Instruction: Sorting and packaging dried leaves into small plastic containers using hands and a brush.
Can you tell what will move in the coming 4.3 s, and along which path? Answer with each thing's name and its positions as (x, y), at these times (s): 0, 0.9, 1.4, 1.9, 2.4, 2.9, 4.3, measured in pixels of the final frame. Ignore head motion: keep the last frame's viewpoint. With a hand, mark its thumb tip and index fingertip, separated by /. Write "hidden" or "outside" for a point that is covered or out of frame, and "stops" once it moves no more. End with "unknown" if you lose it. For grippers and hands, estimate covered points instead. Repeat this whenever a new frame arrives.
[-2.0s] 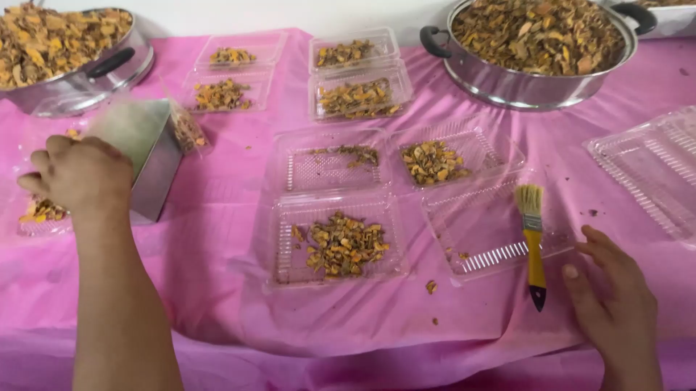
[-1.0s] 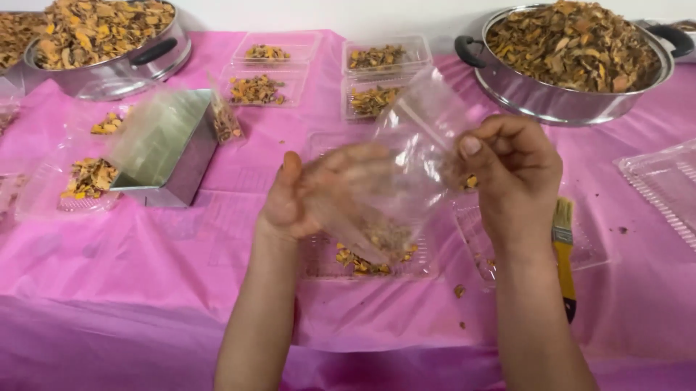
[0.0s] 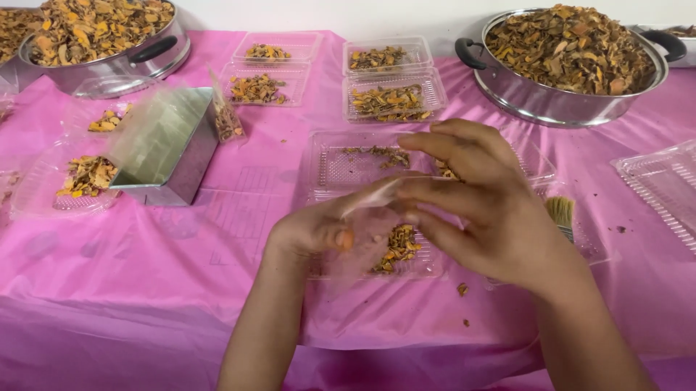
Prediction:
small clear zip bag: (357, 239) (375, 263) (372, 235) (405, 223) (432, 237) (464, 233) (311, 228)
portion of dried leaf pieces: (391, 248) (391, 248) (391, 248) (391, 248) (391, 248) (391, 248) (381, 226)
left hand: (350, 239)/(422, 175) (385, 213)/(446, 218) (377, 251)/(419, 172) (409, 266)/(440, 179) (394, 272)/(424, 211) (430, 297)/(445, 186) (361, 261)/(340, 212)
right hand: (405, 218)/(395, 192) (424, 214)/(408, 207) (415, 252)/(415, 234) (423, 244)/(404, 223) (502, 253)/(455, 239) (467, 283)/(427, 265) (375, 239)/(371, 214)

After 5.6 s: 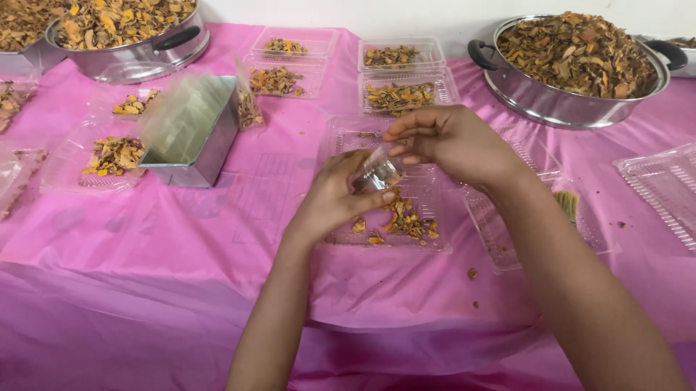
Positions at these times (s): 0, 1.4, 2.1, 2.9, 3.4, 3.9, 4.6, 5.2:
small clear zip bag: (368, 179) (324, 197) (321, 201) (311, 197) (358, 201) (385, 191) (386, 181) (382, 186)
portion of dried leaf pieces: (406, 219) (406, 219) (406, 219) (378, 206) (414, 181) (422, 175) (431, 182) (409, 183)
left hand: (398, 197)/(378, 153) (307, 165)/(328, 164) (305, 169)/(332, 171) (289, 171)/(329, 153) (388, 232)/(363, 178) (412, 219)/(388, 169) (407, 210)/(394, 160) (409, 214)/(405, 168)
right hand: (412, 148)/(390, 130) (393, 188)/(379, 171) (381, 209)/(370, 185) (370, 219)/(374, 208) (402, 158)/(399, 157) (432, 151)/(430, 152) (458, 139)/(426, 132) (477, 137)/(451, 135)

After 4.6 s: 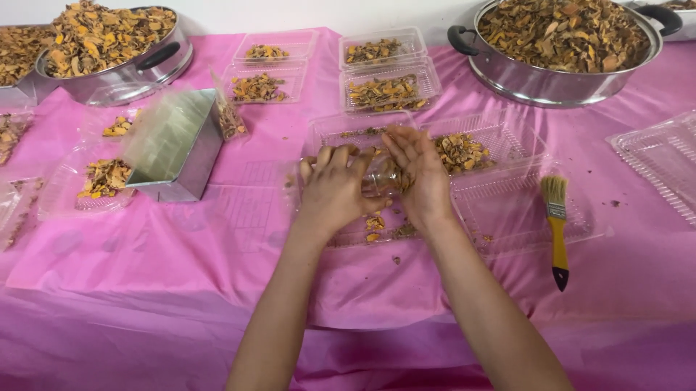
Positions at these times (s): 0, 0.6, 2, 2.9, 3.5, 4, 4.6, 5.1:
small clear zip bag: (364, 179) (361, 184) (367, 172) (300, 186) (308, 229) (308, 225) (310, 222) (348, 204)
portion of dried leaf pieces: (399, 179) (382, 181) (377, 183) (294, 211) (304, 247) (301, 247) (305, 241) (324, 227)
left hand: (387, 207)/(371, 157) (391, 211)/(383, 164) (403, 214)/(369, 138) (320, 167)/(320, 144) (322, 202)/(333, 185) (316, 197)/(329, 190) (319, 198)/(327, 186) (360, 237)/(341, 178)
right hand: (429, 132)/(398, 127) (451, 127)/(424, 127) (390, 156)/(387, 149) (427, 218)/(404, 184) (411, 217)/(401, 205) (389, 223)/(382, 194) (359, 234)/(366, 222) (386, 183)/(384, 175)

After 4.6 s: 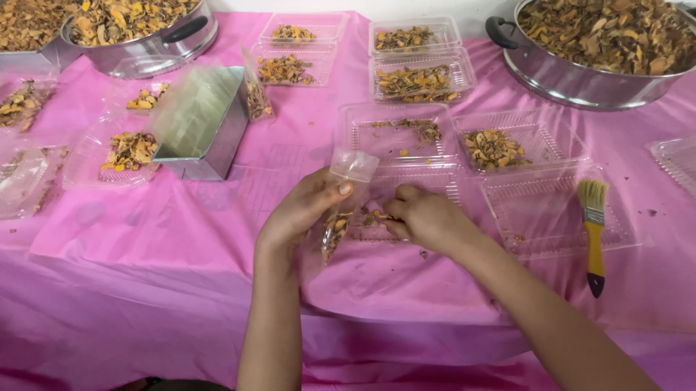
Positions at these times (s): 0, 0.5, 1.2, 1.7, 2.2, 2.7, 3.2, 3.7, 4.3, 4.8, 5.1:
small clear zip bag: (340, 212) (378, 196) (396, 185) (341, 188) (366, 177) (336, 194) (346, 200) (348, 197) (346, 199) (338, 200) (333, 201)
portion of dried leaf pieces: (336, 230) (355, 218) (382, 201) (311, 191) (360, 188) (335, 204) (343, 212) (347, 210) (345, 212) (337, 209) (332, 210)
left hand: (353, 187)/(359, 176) (389, 231)/(373, 169) (414, 211)/(381, 147) (396, 218)/(396, 144) (394, 189)/(357, 114) (339, 157)/(350, 144) (360, 163)/(369, 157) (362, 161)/(364, 166) (364, 159)/(366, 166) (343, 163)/(347, 171) (333, 169)/(350, 155)
right hand: (383, 227)/(390, 215) (417, 177)/(415, 168) (434, 156)/(406, 145) (454, 156)/(437, 138) (438, 192)/(422, 175) (423, 228)/(405, 202) (398, 232)/(385, 220) (366, 249)/(364, 234) (423, 242)/(396, 219) (409, 251)/(393, 250) (418, 221)/(406, 216)

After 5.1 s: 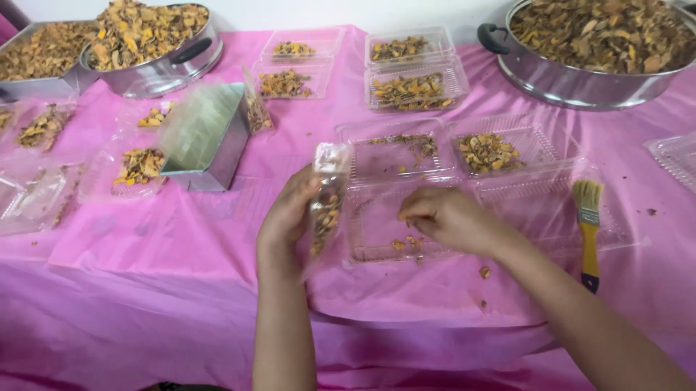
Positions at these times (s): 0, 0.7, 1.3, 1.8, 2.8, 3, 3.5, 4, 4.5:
small clear zip bag: (326, 206) (351, 229) (352, 229) (352, 227) (351, 233) stops
portion of dried leaf pieces: (325, 215) (349, 246) (347, 239) (345, 239) (347, 247) stops
left hand: (324, 175)/(342, 162) (363, 237)/(382, 188) (357, 228)/(380, 186) (360, 224)/(383, 185) (364, 243)/(386, 194) (361, 234)/(383, 186) stops
right hand: (411, 224)/(399, 220) (387, 188)/(368, 169) (436, 247)/(427, 227) (412, 253)/(393, 236) (383, 192)/(366, 188) (391, 185)/(372, 181) (499, 270)/(492, 263) (491, 273)/(492, 271) (471, 241)/(465, 240)

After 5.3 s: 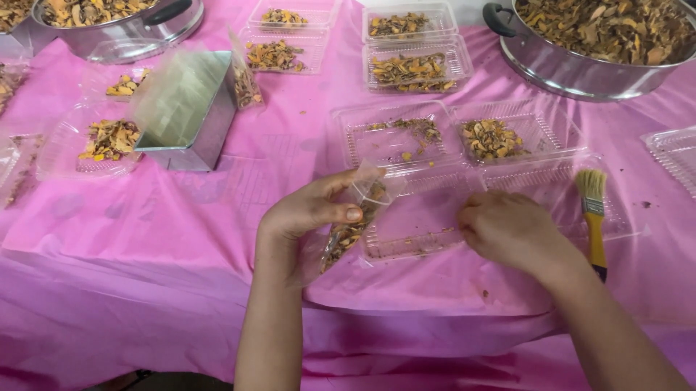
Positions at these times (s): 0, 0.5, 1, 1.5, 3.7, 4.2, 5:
small clear zip bag: (350, 225) (351, 223) (353, 219) (339, 211) (479, 204) (439, 194) (463, 194)
portion of dried leaf pieces: (345, 237) (345, 236) (346, 233) (334, 228) (457, 237) (416, 235) (452, 234)
left hand: (361, 221)/(383, 175) (358, 220)/(382, 176) (364, 225)/(384, 178) (346, 217)/(360, 147) (429, 183)/(418, 120) (441, 174)/(444, 161) (433, 184)/(444, 185)
right hand: (463, 234)/(468, 230) (437, 240)/(445, 236) (427, 212)/(425, 206) (432, 159)/(413, 143) (538, 178)/(532, 173) (482, 176)/(472, 163) (498, 168)/(491, 156)

